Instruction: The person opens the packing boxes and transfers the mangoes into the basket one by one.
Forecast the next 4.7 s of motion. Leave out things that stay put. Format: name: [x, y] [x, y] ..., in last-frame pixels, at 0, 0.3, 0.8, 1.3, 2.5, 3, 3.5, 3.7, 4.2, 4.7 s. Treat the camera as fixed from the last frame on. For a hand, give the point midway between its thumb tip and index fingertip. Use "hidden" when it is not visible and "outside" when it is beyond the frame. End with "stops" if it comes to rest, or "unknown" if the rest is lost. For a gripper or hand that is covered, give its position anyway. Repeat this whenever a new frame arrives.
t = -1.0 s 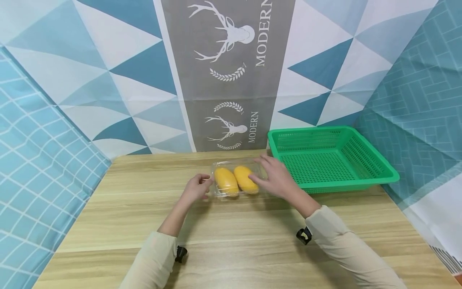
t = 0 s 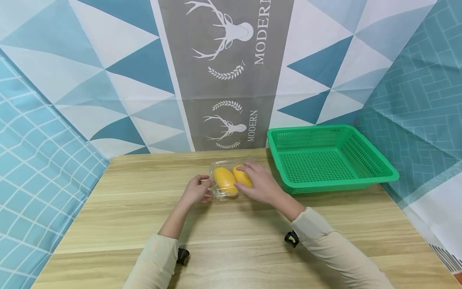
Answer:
right hand: [232, 178] [225, 180] [217, 184] [215, 189] [217, 190] [219, 190] [218, 189] [218, 190] [223, 190] [234, 188]

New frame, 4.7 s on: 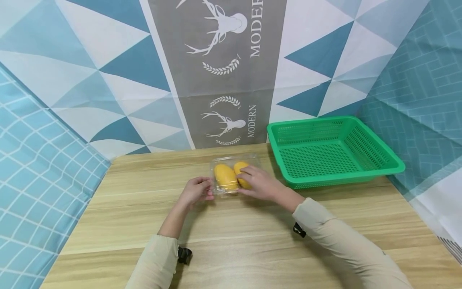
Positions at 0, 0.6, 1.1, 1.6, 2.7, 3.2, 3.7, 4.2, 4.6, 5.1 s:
clear plastic clamshell box: [236, 174] [233, 175] [233, 175] [233, 175] [232, 175] [232, 174] [232, 173] [232, 171] [231, 168] [230, 165]
left hand: [208, 182] [203, 181] [203, 182] [203, 181] [201, 180] [200, 173] [198, 168] [198, 159] [197, 152] [197, 149]
right hand: [234, 185] [243, 183] [246, 182] [246, 182] [246, 182] [246, 175] [251, 162] [252, 152] [252, 145] [250, 143]

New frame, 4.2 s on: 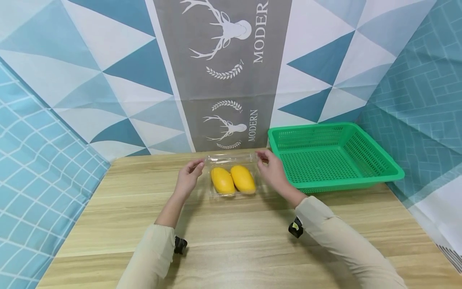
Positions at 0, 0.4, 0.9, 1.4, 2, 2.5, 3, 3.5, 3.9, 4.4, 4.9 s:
left hand: [199, 162] [199, 155] [199, 152] [201, 154] [200, 154] [201, 154] [200, 155] [200, 155] [201, 156] stops
right hand: [254, 156] [253, 148] [251, 146] [251, 147] [250, 146] [250, 146] [250, 147] [250, 147] [251, 147] [251, 149] [251, 152]

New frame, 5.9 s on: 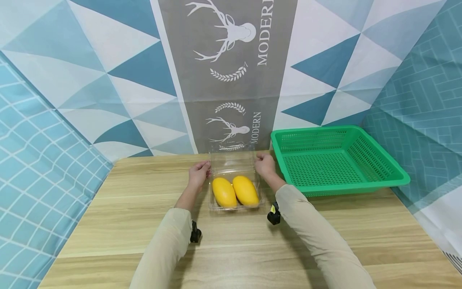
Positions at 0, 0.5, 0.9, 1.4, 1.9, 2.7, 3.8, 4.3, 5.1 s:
left hand: [205, 163] [205, 164] [206, 166] [206, 168] [206, 172] [205, 180] stops
right hand: [253, 157] [253, 158] [253, 159] [253, 160] [252, 158] [250, 166] [244, 173] [241, 177] [236, 184]

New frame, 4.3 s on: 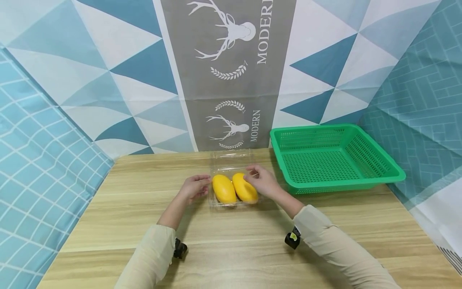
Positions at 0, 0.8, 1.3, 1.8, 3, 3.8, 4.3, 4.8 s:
yellow mango: [245, 188] [244, 188] [244, 187] [244, 187] [244, 187] [244, 184] [243, 180] [247, 176]
right hand: [241, 173] [236, 180] [235, 182] [237, 182] [237, 183] [238, 181] [236, 177] [242, 171]

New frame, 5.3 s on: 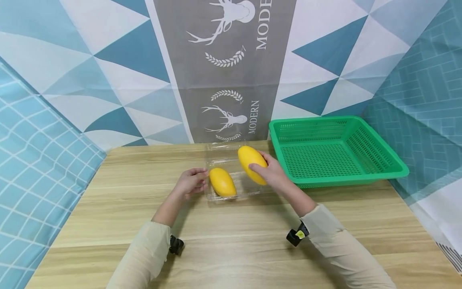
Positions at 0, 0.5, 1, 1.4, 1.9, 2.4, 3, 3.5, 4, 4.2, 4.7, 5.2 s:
yellow mango: [253, 165] [255, 163] [262, 159] [270, 156] [278, 152] [285, 150] [291, 150] [295, 151] [299, 150] [300, 150] stops
right hand: [248, 158] [248, 156] [257, 152] [265, 147] [273, 144] [280, 142] [286, 143] [292, 142] [295, 142] unknown

